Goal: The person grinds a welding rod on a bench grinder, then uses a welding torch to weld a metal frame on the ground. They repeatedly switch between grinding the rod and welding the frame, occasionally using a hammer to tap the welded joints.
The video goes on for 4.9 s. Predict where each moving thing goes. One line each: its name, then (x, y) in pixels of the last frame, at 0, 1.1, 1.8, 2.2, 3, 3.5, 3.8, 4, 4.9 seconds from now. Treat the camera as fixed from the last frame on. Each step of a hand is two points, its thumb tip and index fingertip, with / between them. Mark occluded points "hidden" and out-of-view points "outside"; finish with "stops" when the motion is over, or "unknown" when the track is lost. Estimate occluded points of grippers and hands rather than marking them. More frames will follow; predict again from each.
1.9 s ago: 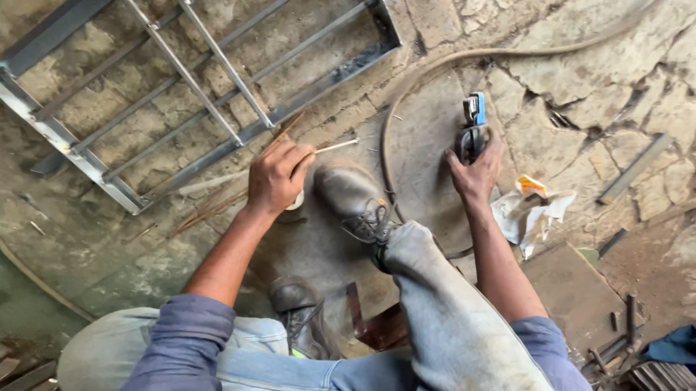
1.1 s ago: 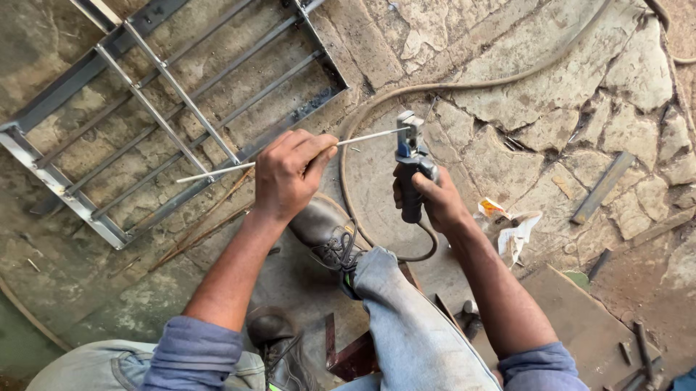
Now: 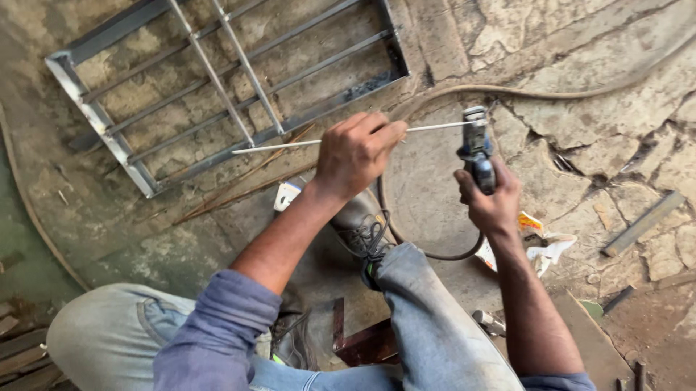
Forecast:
blue and black electrode holder: (478, 152) (552, 203) (499, 200) (496, 198) (500, 150) (437, 153) (430, 149) (436, 143) (461, 227)
grey welding electrode: (355, 137) (496, 98) (441, 113) (443, 110) (479, 35) (409, 52) (407, 59) (414, 46) (399, 143)
long rusty metal rod: (248, 174) (248, 174) (248, 174) (257, 167) (208, 73) (232, 48) (225, 53) (217, 54) (244, 60)
left hand: (401, 137)/(405, 128) (340, 112)/(344, 117) (300, 115)/(298, 118) (265, 161)/(266, 155) (236, 84)/(229, 65) (267, 72)/(261, 66) (267, 73)/(263, 69) (269, 75)/(265, 68) (289, 76)/(284, 70)
right hand: (456, 174)/(467, 172) (497, 219)/(545, 190) (459, 220)/(491, 191) (458, 221)/(498, 189) (447, 169)/(499, 140) (399, 170)/(437, 135) (397, 171)/(435, 138) (400, 166)/(436, 133) (423, 246)/(457, 217)

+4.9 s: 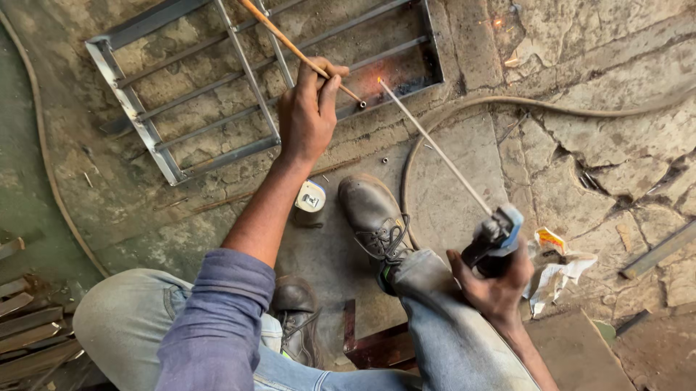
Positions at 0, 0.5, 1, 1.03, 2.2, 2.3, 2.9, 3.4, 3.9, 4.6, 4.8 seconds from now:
blue and black electrode holder: (492, 237) (473, 236) stops
grey welding electrode: (435, 148) (421, 157) (416, 159) stops
long rusty metal rod: (300, 54) (307, 55) (311, 58) (312, 58) (314, 59) (316, 57) (306, 58) stops
left hand: (334, 74)/(331, 67) (340, 78)/(338, 68) (343, 80)/(341, 72) stops
right hand: (451, 252)/(488, 227) (440, 254)/(476, 215) (441, 258)/(480, 219) (441, 258)/(479, 219) (439, 258)/(476, 217) stops

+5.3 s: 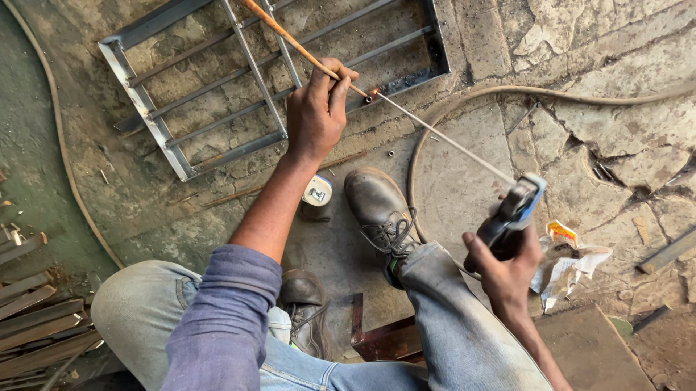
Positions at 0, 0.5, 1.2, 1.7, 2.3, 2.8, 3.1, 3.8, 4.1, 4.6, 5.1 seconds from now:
blue and black electrode holder: (509, 215) (460, 243) (461, 242) (462, 242) (470, 243) (475, 240) (472, 239) (469, 235) stops
grey welding electrode: (446, 138) (404, 163) (407, 164) (410, 166) (415, 160) (419, 157) (413, 162) (415, 165) (415, 164) stops
right hand: (465, 239)/(494, 213) (442, 255)/(472, 213) (439, 254)/(471, 213) (440, 255)/(473, 213) (443, 256)/(478, 216) (445, 253)/(483, 215) (444, 255)/(478, 216) (441, 252)/(475, 213) stops

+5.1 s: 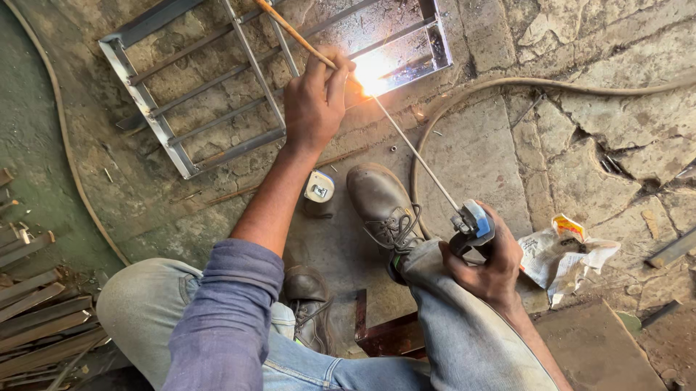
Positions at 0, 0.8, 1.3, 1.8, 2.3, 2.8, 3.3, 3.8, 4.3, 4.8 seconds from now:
blue and black electrode holder: (473, 228) (480, 228) (481, 227) (486, 230) (580, 253) (568, 239) (567, 229) (570, 226) stops
grey welding electrode: (415, 153) (424, 142) (425, 143) (430, 142) (538, 122) (511, 117) (505, 113) stops
long rusty metal rod: (308, 46) (308, 42) (308, 42) (301, 41) (290, 34) (335, 26) (335, 22) (338, 20) (334, 19) (332, 21)
small steel nut: (368, 93) (368, 93) (368, 93) (371, 89) (422, 31) (468, 22) (470, 19) (472, 19) (469, 17) hidden
left hand: (343, 66)/(338, 60) (341, 61)/(336, 56) (343, 60)/(339, 57) (342, 64)/(343, 59) (307, 25)/(305, 27) (359, 17)/(356, 20) (358, 13)/(358, 17) (360, 12)/(360, 16) (355, 11)/(354, 15) (355, 14)/(349, 16)
right hand: (444, 244)/(477, 204) (446, 243)/(484, 206) (447, 240)/(484, 204) (447, 242)/(489, 206) (506, 240)/(564, 223) (488, 229)/(536, 216) (486, 222)/(534, 206) (488, 218)/(540, 195) stops

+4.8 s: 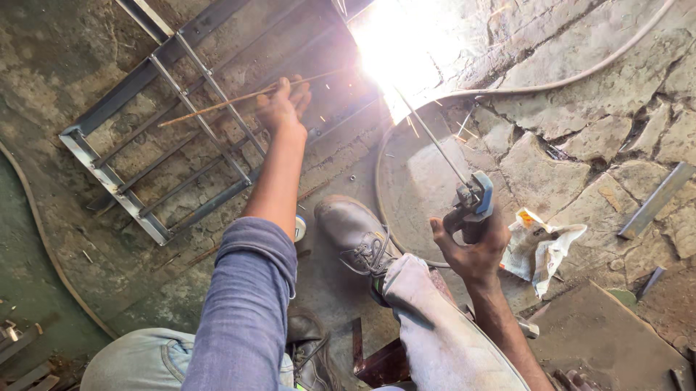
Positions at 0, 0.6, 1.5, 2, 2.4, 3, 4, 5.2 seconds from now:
blue and black electrode holder: (471, 204) (469, 206) (463, 198) (483, 187) (467, 139) stops
grey welding electrode: (424, 127) (422, 129) (481, 92) (487, 129) (491, 97) (497, 43) stops
long rusty metal rod: (266, 90) (266, 91) (265, 87) (309, 88) (355, 90) (455, 93) (474, 86) (474, 85)
steel hammer: (529, 330) (529, 330) (529, 330) (529, 330) (529, 330) (520, 333) outside outside
small steel nut: hidden hidden (373, 59) (390, 55) (408, 51) (453, 42) (524, 59) (524, 54)
right hand: (435, 222)/(470, 190) (431, 222)/(461, 200) (441, 206)/(473, 181) (487, 220)/(505, 200) (561, 309)/(568, 308) (500, 294)/(500, 295) (676, 256)/(687, 218) outside

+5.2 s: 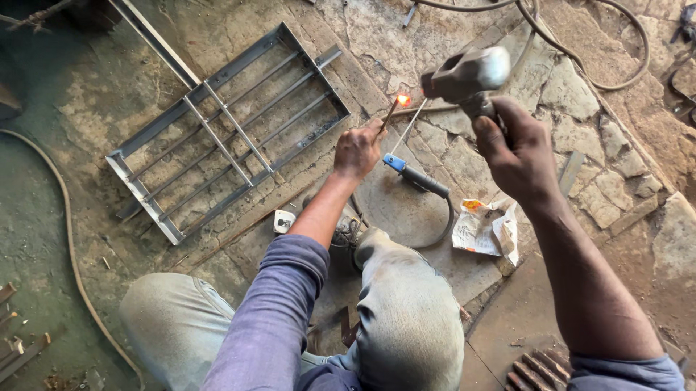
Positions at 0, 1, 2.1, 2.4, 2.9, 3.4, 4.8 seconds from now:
long rusty metal rod: (383, 124) (342, 103) (270, 72) (277, 69) (266, 95) (254, 122) (218, 107)
steel hammer: (476, 96) (461, 238) (346, 97) (350, 96) (445, 120) (464, 134) (464, 134)
small steel nut: (403, 100) (356, 34) (326, 92) (331, 93) hidden hidden hidden
left hand: (379, 129)/(379, 121) (342, 131)/(342, 136) (307, 78)/(304, 80) (313, 76)/(310, 78) unknown
right hand: (481, 120)/(474, 114) (459, 256)/(467, 245) (349, 109)/(350, 94) (353, 106)/(355, 94) (444, 135)/(449, 116) (352, 175)/(338, 168) (298, 156)/(296, 157)

